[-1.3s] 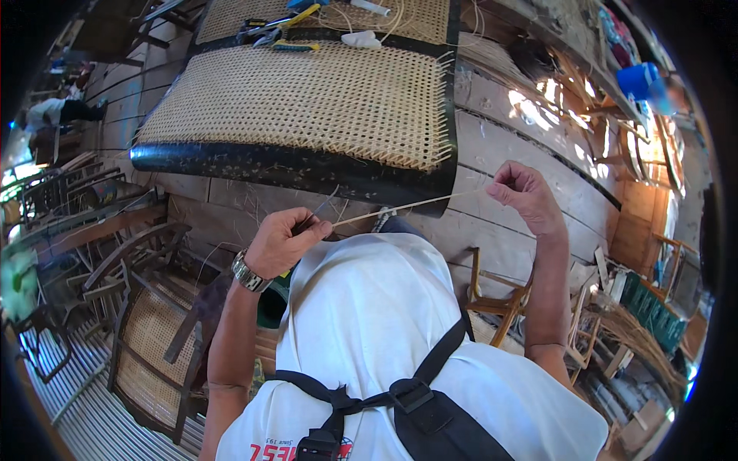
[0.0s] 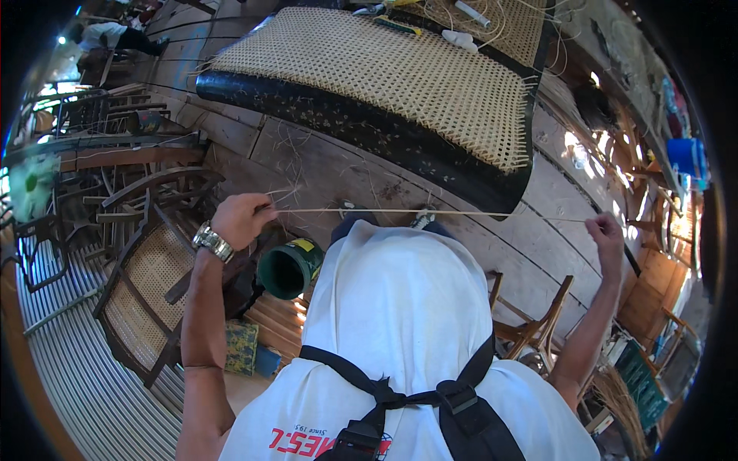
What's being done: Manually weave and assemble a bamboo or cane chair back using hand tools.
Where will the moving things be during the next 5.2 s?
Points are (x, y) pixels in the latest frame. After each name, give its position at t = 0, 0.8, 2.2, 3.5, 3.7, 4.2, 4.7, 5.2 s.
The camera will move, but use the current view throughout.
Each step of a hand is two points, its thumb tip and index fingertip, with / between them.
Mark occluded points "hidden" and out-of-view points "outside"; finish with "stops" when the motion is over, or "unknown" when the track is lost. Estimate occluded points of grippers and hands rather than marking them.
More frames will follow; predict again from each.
thin cane strand: (432, 212) (403, 174) (403, 146) hidden hidden hidden hidden hidden
small metal blade tool: (279, 194) (370, 122) (367, 94) (380, 108) (379, 108) stops
left hand: (279, 214)/(273, 215) (359, 132)/(358, 130) (360, 85)/(350, 89) (377, 100)/(363, 100) (377, 99)/(364, 101) (367, 88)/(363, 92) (371, 86)/(366, 89) (376, 96)/(367, 90)
right hand: (589, 224)/(595, 228) (455, 231)/(454, 235) (416, 160)/(419, 161) (406, 119)/(414, 129) (406, 120)/(414, 128) (406, 117)/(411, 124) stops

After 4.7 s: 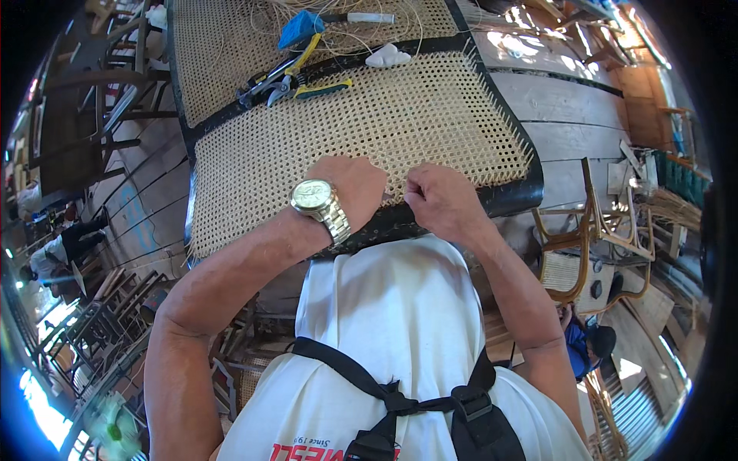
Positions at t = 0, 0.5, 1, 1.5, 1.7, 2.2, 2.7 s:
thin cane strand: hidden hidden hidden (418, 207) (359, 159) (398, 193) (395, 187)
left hand: (368, 188)/(362, 189) (377, 190)/(360, 186) (378, 195)/(361, 195) (314, 148)/(288, 148) (341, 157)/(311, 152) (372, 187)/(364, 187) (381, 192)/(367, 194)
right hand: (415, 193)/(420, 190) (415, 193)/(420, 192) (413, 197)/(418, 193) (474, 209)/(478, 192) (378, 169)/(376, 157) (408, 191)/(418, 193) (406, 187)/(417, 189)

